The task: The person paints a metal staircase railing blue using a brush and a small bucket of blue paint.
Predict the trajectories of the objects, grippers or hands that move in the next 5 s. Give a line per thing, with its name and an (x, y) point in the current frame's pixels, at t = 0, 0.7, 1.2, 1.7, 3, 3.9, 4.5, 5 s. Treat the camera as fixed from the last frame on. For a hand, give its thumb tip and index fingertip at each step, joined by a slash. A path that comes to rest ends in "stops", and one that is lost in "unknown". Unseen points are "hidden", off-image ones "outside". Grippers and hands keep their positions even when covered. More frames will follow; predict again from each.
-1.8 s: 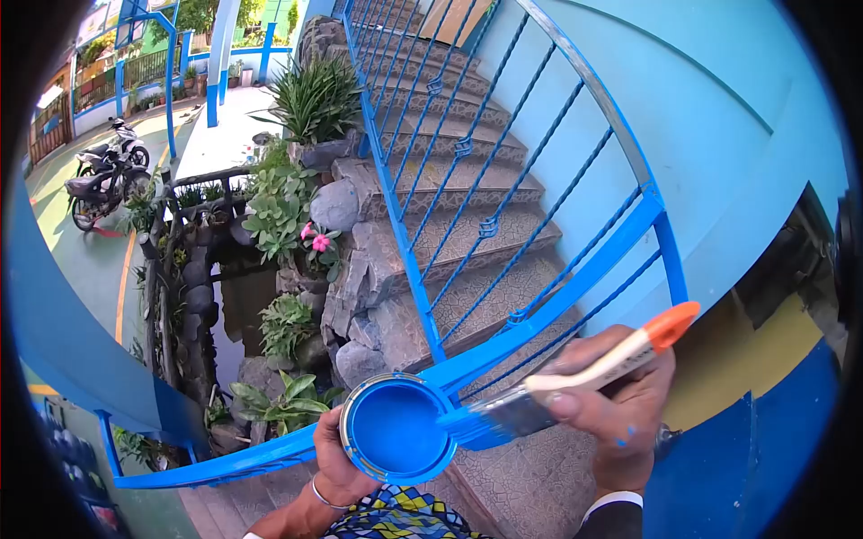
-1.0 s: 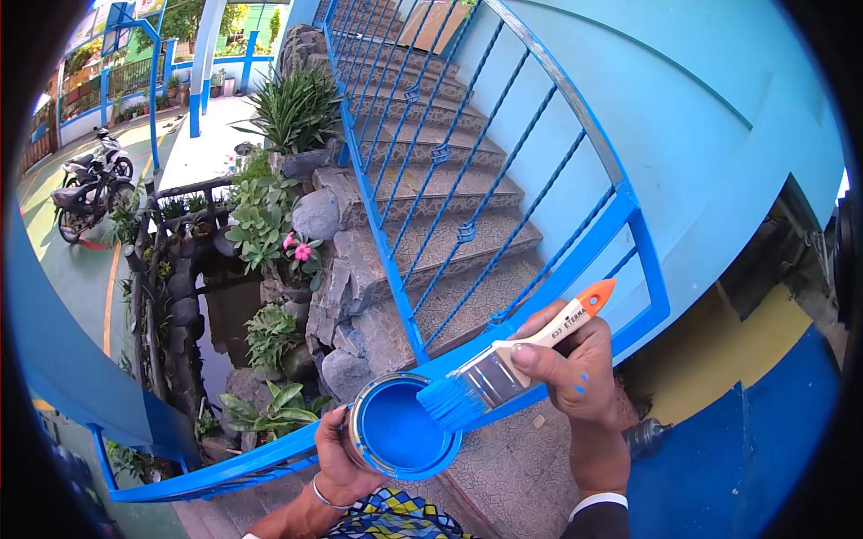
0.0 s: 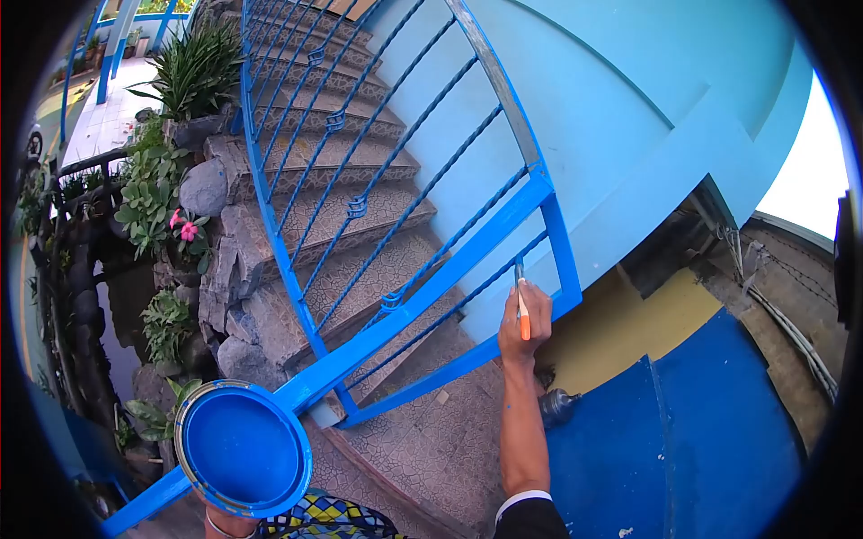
paintbrush with orange-tipped cream handle: (522, 299) (528, 284) (525, 289) (498, 312) (456, 346) (489, 308) (493, 295) (462, 312)
right hand: (518, 291)/(523, 284) (522, 280)/(528, 272) (519, 284)/(523, 277) (491, 309)/(492, 298) (454, 345)/(453, 335) (486, 308)/(490, 301) (490, 300)/(483, 289) (460, 316)/(455, 306)

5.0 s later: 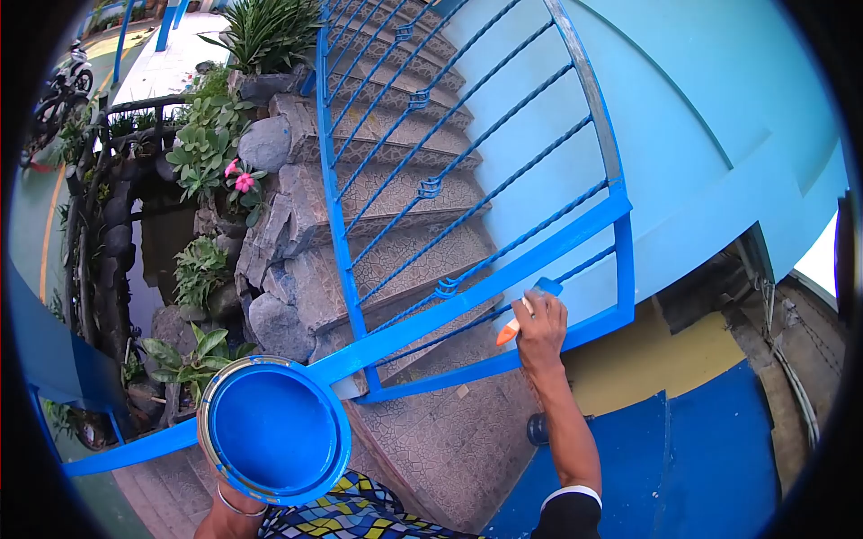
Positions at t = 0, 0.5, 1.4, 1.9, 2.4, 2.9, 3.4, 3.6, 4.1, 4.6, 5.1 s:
paintbrush with orange-tipped cream handle: (527, 310) (520, 310) (505, 327) (535, 310) (490, 357) (532, 318) (526, 322) (561, 317) (577, 365) (557, 403) (538, 401)
right hand: (524, 314)/(521, 303) (516, 315)/(516, 311) (499, 331)/(497, 324) (532, 311)/(531, 301) (493, 358)/(488, 349) (525, 326)/(522, 315) (521, 324)/(524, 313) (548, 321)/(553, 310) (579, 361)/(580, 353) (528, 433)/(534, 401) (513, 422)/(518, 398)

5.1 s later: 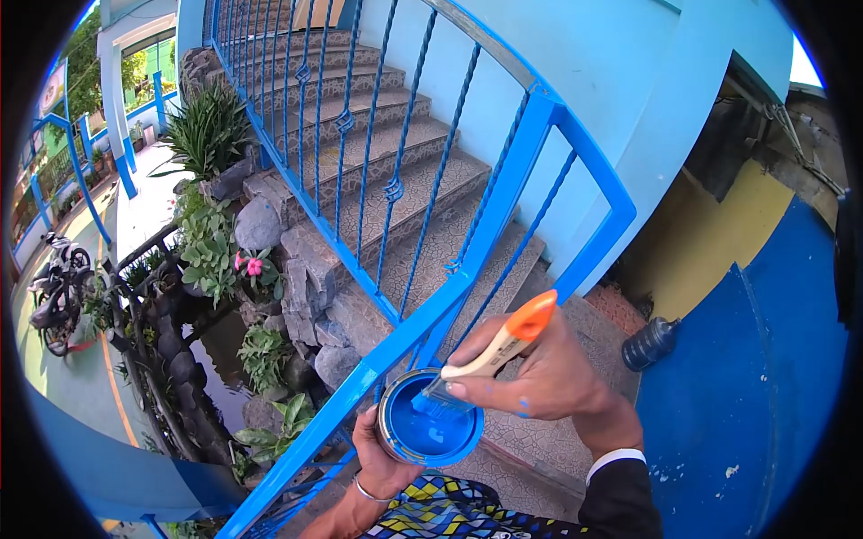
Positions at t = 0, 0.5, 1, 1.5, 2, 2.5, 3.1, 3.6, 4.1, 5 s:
small can of blue paint: (430, 418) (433, 414) (428, 419) (408, 432) (411, 437) (413, 442) (410, 443) (412, 441) (415, 441) (409, 449)
paintbrush with orange-tipped cream handle: (481, 361) (526, 334) (582, 296) (536, 248) (506, 295) (504, 298) (515, 275) (532, 239) (516, 254) (486, 312)
left hand: (371, 406)/(412, 391) (373, 402)/(418, 385) (368, 405)/(409, 393) (345, 418)/(390, 401) (347, 423)/(390, 405) (347, 426)/(390, 409) (345, 430)/(386, 412) (347, 427)/(388, 408) (350, 426)/(391, 408) (344, 434)/(386, 415)
right hand: (454, 392)/(458, 364) (505, 341)/(515, 330) (579, 301)/(592, 286) (532, 248)/(532, 239) (500, 296)/(495, 286) (502, 298)/(494, 289) (512, 273)/(507, 264) (529, 238)/(525, 228) (516, 262)/(505, 249) (491, 312)/(479, 305)

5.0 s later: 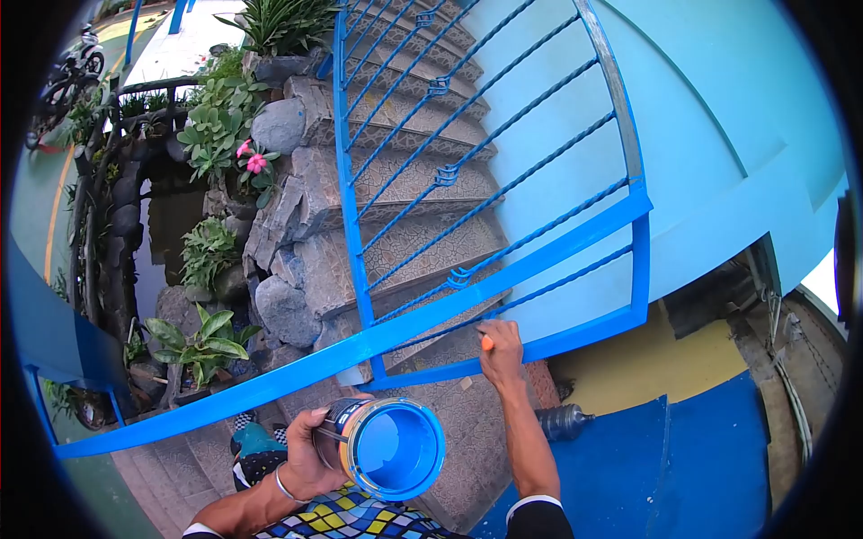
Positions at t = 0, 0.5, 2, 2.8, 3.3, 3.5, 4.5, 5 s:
small can of blue paint: (387, 447) (385, 451) (361, 452) (375, 463) (379, 451) (362, 433) (334, 408) (329, 409)
paintbrush with orange-tipped cream handle: (485, 337) (481, 342) (457, 352) (454, 352) (480, 334) (431, 359) (458, 362) (464, 354)
left hand: (321, 408)/(369, 401) (318, 412)/(365, 403) (296, 404)/(350, 402) (330, 426)/(371, 430) (352, 424)/(379, 431) (339, 413)/(360, 418) (315, 397)/(328, 401) (310, 397)/(323, 401)
right hand: (488, 339)/(484, 328) (476, 348)/(473, 338) (453, 359)/(449, 347) (451, 357)/(447, 349) (476, 339)/(475, 330) (432, 362)/(429, 354) (455, 357)/(460, 357) (461, 351)/(467, 351)

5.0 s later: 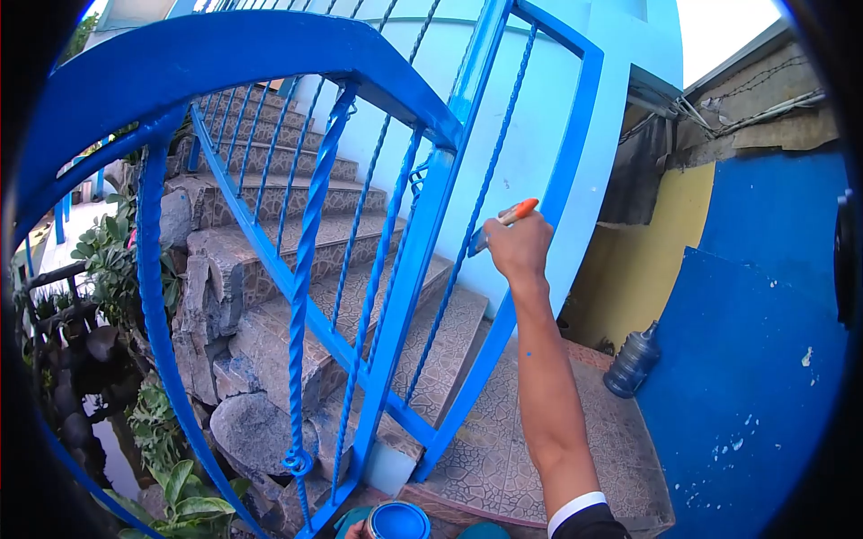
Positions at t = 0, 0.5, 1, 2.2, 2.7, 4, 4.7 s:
small can of blue paint: (396, 523) (392, 524) (384, 526) (381, 531) stops
paintbrush with orange-tipped cream handle: (502, 225) (520, 214) (470, 219) (442, 254) (444, 315) (440, 346) (436, 371)
right hand: (496, 222)/(503, 221) (509, 210)/(515, 209) (466, 232)/(462, 223) (451, 257)/(448, 254) (448, 318)/(445, 313) (445, 355)/(439, 348) (441, 379)/(433, 371)

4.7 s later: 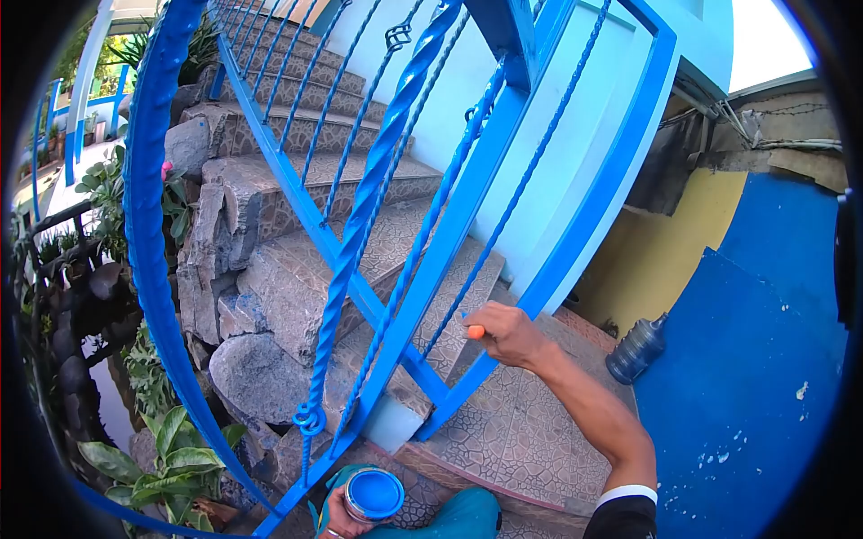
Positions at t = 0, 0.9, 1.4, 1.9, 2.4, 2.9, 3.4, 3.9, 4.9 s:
paintbrush with orange-tipped cream handle: (472, 326) (468, 304) (458, 336) (428, 444) (392, 478) (432, 466) (453, 468) (452, 510) (457, 329)
right hand: (476, 335)/(469, 326) (465, 314)/(466, 302) (457, 346)/(453, 339) (419, 452)/(425, 439) (387, 484)/(391, 473) (422, 472)/(431, 466) (444, 471)/(453, 464) (455, 521)/(445, 511) (456, 337)/(449, 325)

